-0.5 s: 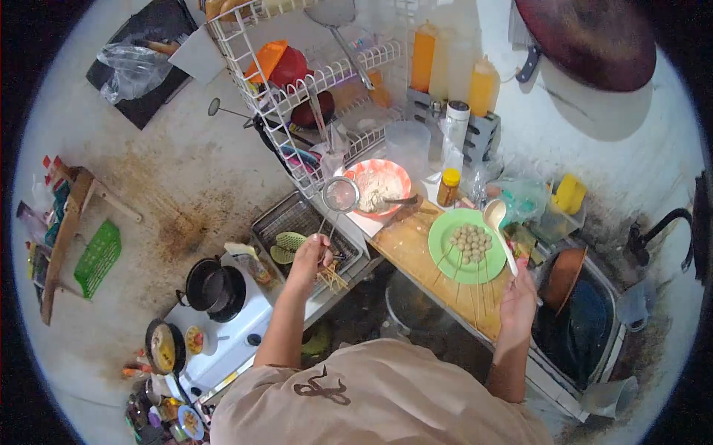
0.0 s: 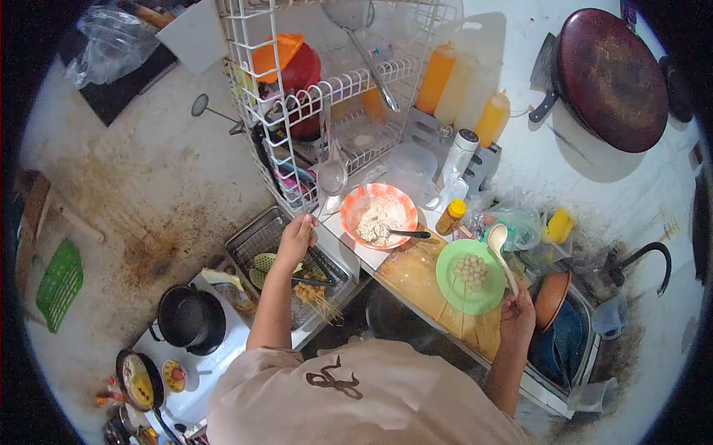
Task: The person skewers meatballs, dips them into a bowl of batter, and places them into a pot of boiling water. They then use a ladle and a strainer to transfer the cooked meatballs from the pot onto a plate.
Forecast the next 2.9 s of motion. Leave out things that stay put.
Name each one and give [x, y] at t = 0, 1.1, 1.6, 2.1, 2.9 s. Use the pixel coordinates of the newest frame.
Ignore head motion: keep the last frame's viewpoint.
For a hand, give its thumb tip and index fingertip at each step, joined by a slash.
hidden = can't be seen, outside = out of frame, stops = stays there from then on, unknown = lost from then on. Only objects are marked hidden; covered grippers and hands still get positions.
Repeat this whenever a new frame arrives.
small metal mesh strainer: [328, 185] [469, 229] [499, 228] [492, 229] hidden
cream plastic ladle: [500, 255] [525, 282] [540, 288] [548, 265] [481, 216]
left hand: [308, 216]/[316, 226] [424, 233]/[417, 244] [485, 222]/[471, 222] [488, 194]/[482, 186] [335, 315]/[344, 308]
right hand: [524, 291]/[519, 282] [544, 306]/[540, 299] [559, 312]/[556, 305] [553, 286]/[557, 274] [487, 182]/[486, 181]

